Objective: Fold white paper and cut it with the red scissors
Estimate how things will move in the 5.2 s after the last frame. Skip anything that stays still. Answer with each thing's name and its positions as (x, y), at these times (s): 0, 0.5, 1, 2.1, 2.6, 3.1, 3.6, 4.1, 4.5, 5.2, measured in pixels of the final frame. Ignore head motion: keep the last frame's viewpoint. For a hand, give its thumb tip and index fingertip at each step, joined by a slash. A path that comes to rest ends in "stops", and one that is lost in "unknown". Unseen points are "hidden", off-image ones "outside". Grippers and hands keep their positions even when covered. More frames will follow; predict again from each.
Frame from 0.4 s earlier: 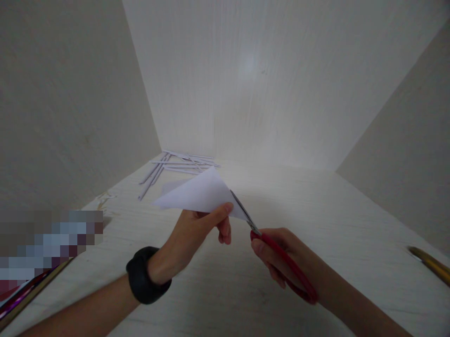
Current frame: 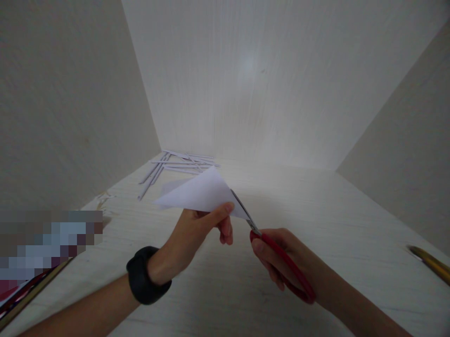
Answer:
folded white paper triangle: (205, 193) (207, 196) (234, 229) (255, 218) (256, 226) (216, 185) (226, 200) (216, 196) (196, 184) (198, 186)
red-handled scissors: (260, 237) (266, 225) (272, 217) (297, 200) (291, 205) (281, 212) (271, 214) (265, 221) (262, 235) (260, 239)
left hand: (233, 203)/(228, 236) (235, 207)/(229, 237) (251, 255)/(234, 277) (241, 228)/(268, 224) (250, 249)/(243, 254) (240, 209)/(241, 219) (253, 224)/(246, 226) (250, 224)/(240, 239) (232, 203)/(224, 226) (235, 205)/(223, 231)
right hand: (243, 241)/(261, 265) (250, 226)/(266, 256) (249, 234)/(258, 238) (270, 214)/(278, 209) (265, 218)/(274, 214) (271, 213)/(273, 233) (247, 237)/(259, 228) (252, 248)/(257, 241) (269, 249)/(255, 258) (262, 254)/(251, 263)

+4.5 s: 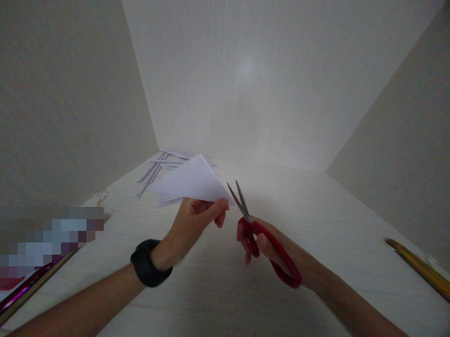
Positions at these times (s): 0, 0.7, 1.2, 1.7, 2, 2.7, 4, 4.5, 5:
right hand: (258, 235)/(247, 246) (251, 239)/(243, 251) (252, 238)/(246, 251) (256, 241)/(247, 255) (257, 243)/(248, 257) (256, 246)/(246, 254) (244, 238)/(247, 252) (246, 239)/(249, 255) (241, 238)/(251, 257)

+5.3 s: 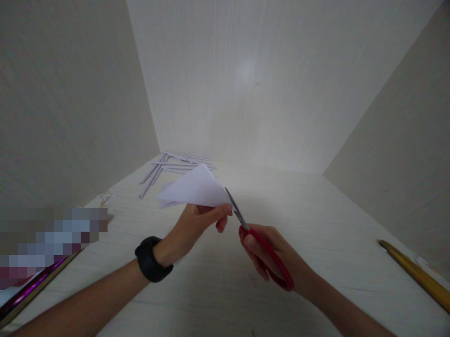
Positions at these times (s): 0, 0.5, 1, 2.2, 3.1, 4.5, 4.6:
left hand: (233, 204)/(222, 222) (228, 199)/(216, 224) (227, 198)/(215, 223) (222, 196)/(213, 215) (224, 196)/(216, 219) (230, 202)/(222, 219) (231, 203)/(221, 221)
right hand: (238, 239)/(247, 256) (239, 237)/(251, 255) (238, 239)/(252, 256) (237, 236)/(251, 255) (237, 236)/(250, 251) (252, 241)/(251, 254) (250, 240)/(250, 254)

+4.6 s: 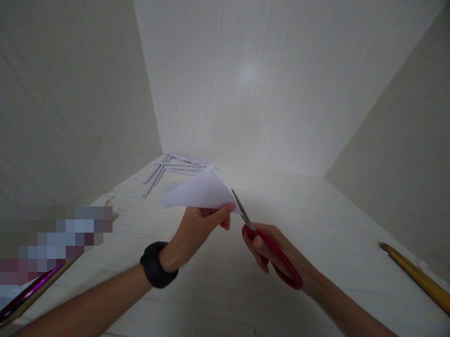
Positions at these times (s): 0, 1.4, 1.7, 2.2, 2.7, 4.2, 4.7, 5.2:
folded white paper triangle: (205, 191) (202, 189) (196, 184) (207, 188) (213, 196) (216, 196) stops
left hand: (234, 204)/(225, 221) (231, 201)/(220, 222) (226, 193)/(214, 207) (235, 203)/(220, 218) (240, 212)/(226, 232) (231, 201)/(221, 229) (233, 203)/(224, 235) (233, 204)/(226, 234)
right hand: (254, 240)/(253, 254) (249, 237)/(258, 251) (263, 238)/(262, 256) (255, 239)/(260, 256) (250, 238)/(247, 253) (256, 236)/(257, 251) (254, 234)/(255, 250) (249, 232)/(252, 249)

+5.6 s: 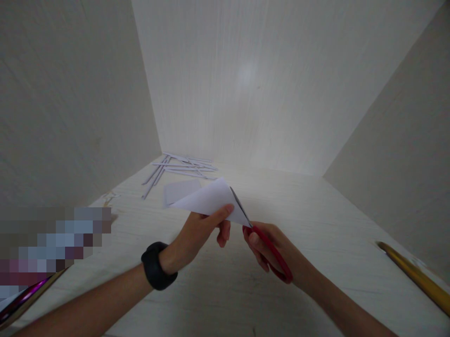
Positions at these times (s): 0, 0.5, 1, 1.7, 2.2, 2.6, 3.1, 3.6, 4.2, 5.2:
folded white paper triangle: (214, 199) (214, 199) (213, 200) (213, 201) (217, 205) (217, 206) (220, 206) (220, 206) (222, 207) (228, 206)
left hand: (231, 205)/(224, 234) (231, 204)/(223, 235) (231, 204)/(222, 236) (231, 205)/(222, 235) (234, 209)/(224, 242) (233, 209)/(221, 242) (235, 211)/(227, 243) (236, 212)/(228, 243) (230, 204)/(220, 227) (225, 197)/(217, 213)
right hand: (246, 233)/(250, 250) (241, 232)/(249, 250) (239, 233)/(252, 250) (237, 236)/(252, 251) (243, 234)/(254, 252) (243, 233)/(252, 249) (248, 235)/(249, 251) (243, 234)/(247, 250) (245, 231)/(250, 250) (253, 225)/(258, 252)

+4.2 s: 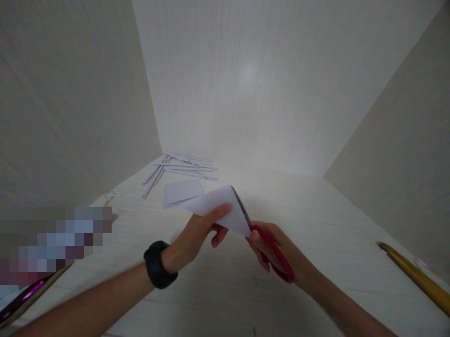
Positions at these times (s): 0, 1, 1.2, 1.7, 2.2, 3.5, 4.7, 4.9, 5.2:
folded white paper triangle: (223, 207) (229, 206) (228, 206) (229, 208) (228, 207) (227, 207) (228, 207) (229, 210) (238, 240)
red-handled scissors: (255, 228) (258, 224) (258, 224) (258, 226) (258, 225) (256, 224) (256, 225) (257, 219) (255, 225)
left hand: (230, 204)/(220, 226) (226, 196)/(218, 212) (225, 195)/(216, 211) (225, 196)/(217, 211) (227, 197)/(217, 212) (227, 197)/(218, 211) (226, 198)/(216, 213) (226, 199)/(216, 215) (243, 223)/(235, 232)
right hand: (246, 230)/(251, 250) (254, 225)/(259, 251) (253, 225)/(259, 248) (256, 229)/(261, 253) (254, 228)/(258, 252) (244, 226)/(258, 249) (243, 226)/(258, 249) (246, 219)/(256, 243) (250, 233)/(250, 232)

